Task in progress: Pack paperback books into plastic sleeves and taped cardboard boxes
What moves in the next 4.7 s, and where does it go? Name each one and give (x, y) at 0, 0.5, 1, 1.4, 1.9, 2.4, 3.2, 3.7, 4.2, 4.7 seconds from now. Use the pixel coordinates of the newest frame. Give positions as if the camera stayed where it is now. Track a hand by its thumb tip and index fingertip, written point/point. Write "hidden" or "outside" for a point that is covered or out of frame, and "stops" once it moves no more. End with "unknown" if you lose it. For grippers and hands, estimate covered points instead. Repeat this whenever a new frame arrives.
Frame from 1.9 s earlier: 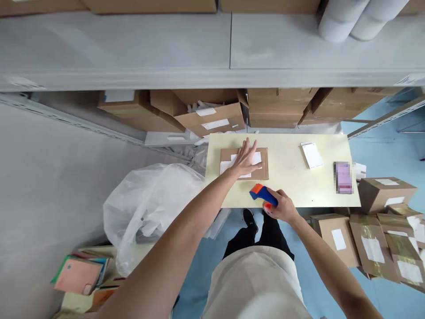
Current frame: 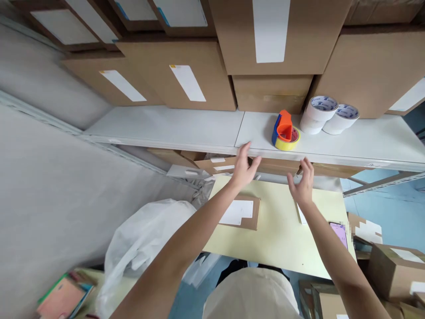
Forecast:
small flat cardboard box: (239, 211) (239, 212) (245, 236) (247, 232) (246, 229) (238, 232) (244, 230) stops
white adhesive label: (307, 212) (307, 212) (307, 212) (307, 212) (307, 212) (307, 212) (305, 211) (309, 209) (316, 213) (302, 201)
left hand: (258, 159)/(250, 144) (214, 225)/(220, 223) (221, 234)/(224, 228) (223, 234)/(223, 228) (223, 231)/(223, 224) (266, 232)/(268, 222) (300, 230)/(295, 226) (309, 215)/(304, 217) (309, 215)/(303, 216) (294, 196)/(290, 191)
right hand: (287, 176)/(298, 161) (248, 244)/(256, 222) (265, 247)/(264, 231) (265, 242)/(271, 230) (256, 246)/(260, 233) (303, 235)/(299, 219) (311, 224)/(305, 224) (315, 223)/(311, 226) (322, 214)/(320, 218) (308, 210)/(306, 213)

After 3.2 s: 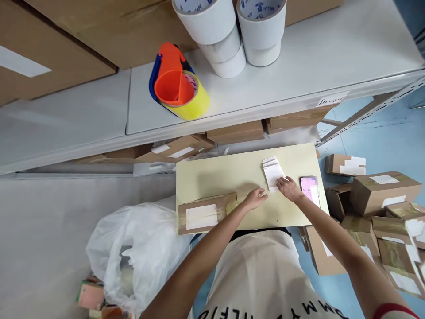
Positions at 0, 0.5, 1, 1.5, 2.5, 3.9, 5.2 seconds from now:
white adhesive label: (274, 175) (273, 174) (277, 180) (252, 175) (241, 175) outside outside
left hand: (269, 196)/(265, 192) (272, 182)/(270, 183) (272, 181)/(268, 183) (242, 171)/(240, 166) (245, 165)/(245, 168) outside outside/(192, 316)
right hand: (281, 185)/(276, 187) (282, 186)/(280, 189) (284, 179)/(285, 181) (265, 180)/(266, 183) (273, 184)/(270, 181) outside/(164, 315) outside/(191, 307)

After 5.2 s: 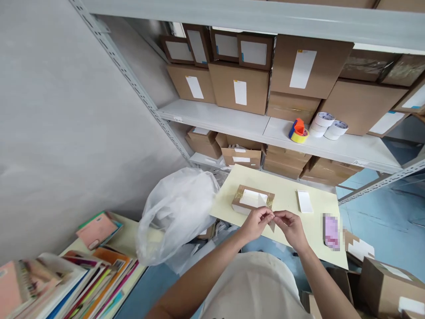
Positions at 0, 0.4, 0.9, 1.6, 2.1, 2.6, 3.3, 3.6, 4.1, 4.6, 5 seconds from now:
white adhesive label: (271, 221) (275, 220) (274, 208) (248, 189) (257, 180) (243, 173) (244, 189) (246, 203) (254, 196) stops
white label backing paper: hidden hidden hidden (236, 189) (219, 153) hidden hidden hidden hidden hidden hidden
left hand: (275, 214)/(272, 221) (277, 214)/(275, 220) (276, 215)/(275, 221) (228, 185)/(226, 187) (212, 155)/(213, 155) (236, 201)/(238, 190) (235, 183)/(237, 189) (237, 199)/(237, 203) (244, 195)/(243, 191) (243, 198)/(241, 194) (244, 197)/(245, 191)
right hand: (273, 216)/(271, 217) (276, 216)/(273, 217) (276, 218)/(274, 217) (265, 193)/(266, 200) (263, 191)/(264, 196) (246, 182)/(248, 190) (254, 196)/(255, 196) (256, 209)/(256, 211) (262, 198)/(263, 201) (261, 200)/(261, 203) (262, 200)/(266, 200)

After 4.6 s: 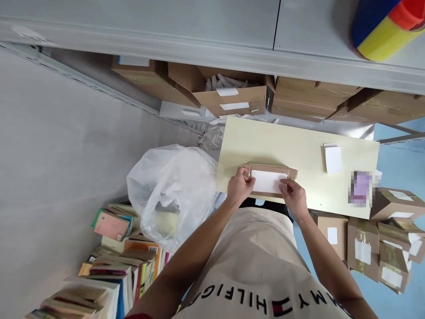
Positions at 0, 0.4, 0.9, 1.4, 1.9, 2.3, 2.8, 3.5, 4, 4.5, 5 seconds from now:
small flat cardboard box: (270, 181) (268, 182) (267, 183) (268, 182) (298, 193) (394, 259) outside hidden hidden hidden hidden
white adhesive label: (268, 182) (268, 184) (268, 186) (268, 183) (300, 196) (395, 263) outside hidden hidden hidden hidden
left hand: (253, 179)/(249, 173) (254, 178)/(254, 169) (247, 210)/(262, 191) (258, 182)/(245, 159) (290, 193)/(281, 167) (391, 247)/(396, 224) outside (300, 227)/(297, 215) (178, 278)/(180, 262) outside outside
right hand: (280, 183)/(279, 182) (282, 186)/(286, 178) (265, 206)/(269, 186) (281, 186)/(298, 173) (310, 201)/(321, 190) (404, 278)/(395, 267) outside (336, 229)/(327, 211) (213, 241)/(217, 221) (157, 290)/(153, 279) outside

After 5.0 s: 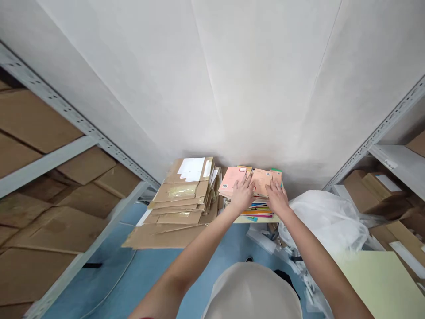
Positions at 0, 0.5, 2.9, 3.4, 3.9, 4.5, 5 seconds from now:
small peach paperback book: (262, 183) (259, 190) outside outside outside outside outside
left hand: (253, 198)/(257, 185) (249, 203)/(255, 204) outside outside outside outside outside
right hand: (270, 200)/(263, 186) (268, 208)/(262, 198) outside outside outside outside outside

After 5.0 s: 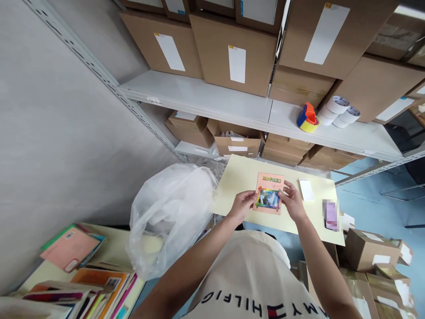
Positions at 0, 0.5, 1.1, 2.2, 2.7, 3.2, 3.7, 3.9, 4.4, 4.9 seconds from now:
orange and blue tape dispenser: (307, 119) (307, 119) (307, 119) (307, 119) (307, 119) (304, 120) (310, 150) (298, 186) (293, 198) (293, 198)
small peach paperback book: (269, 193) (275, 202) (239, 184) (237, 170) stops
left hand: (260, 195)/(260, 194) (266, 205)/(264, 204) (234, 187)/(234, 188) (230, 178)/(229, 173) (242, 166)/(244, 163) (300, 117)/(297, 113) (309, 161)/(302, 151) (300, 195)/(293, 187) (293, 205)/(289, 198) (294, 209)/(287, 199)
right hand: (279, 190)/(281, 182) (285, 207)/(286, 202) (245, 186)/(245, 186) (239, 177)/(244, 174) (275, 177)/(276, 178) (312, 122)/(313, 120) (321, 163)/(319, 157) (308, 195)/(306, 192) (303, 205)/(299, 203) (302, 206)/(300, 204)

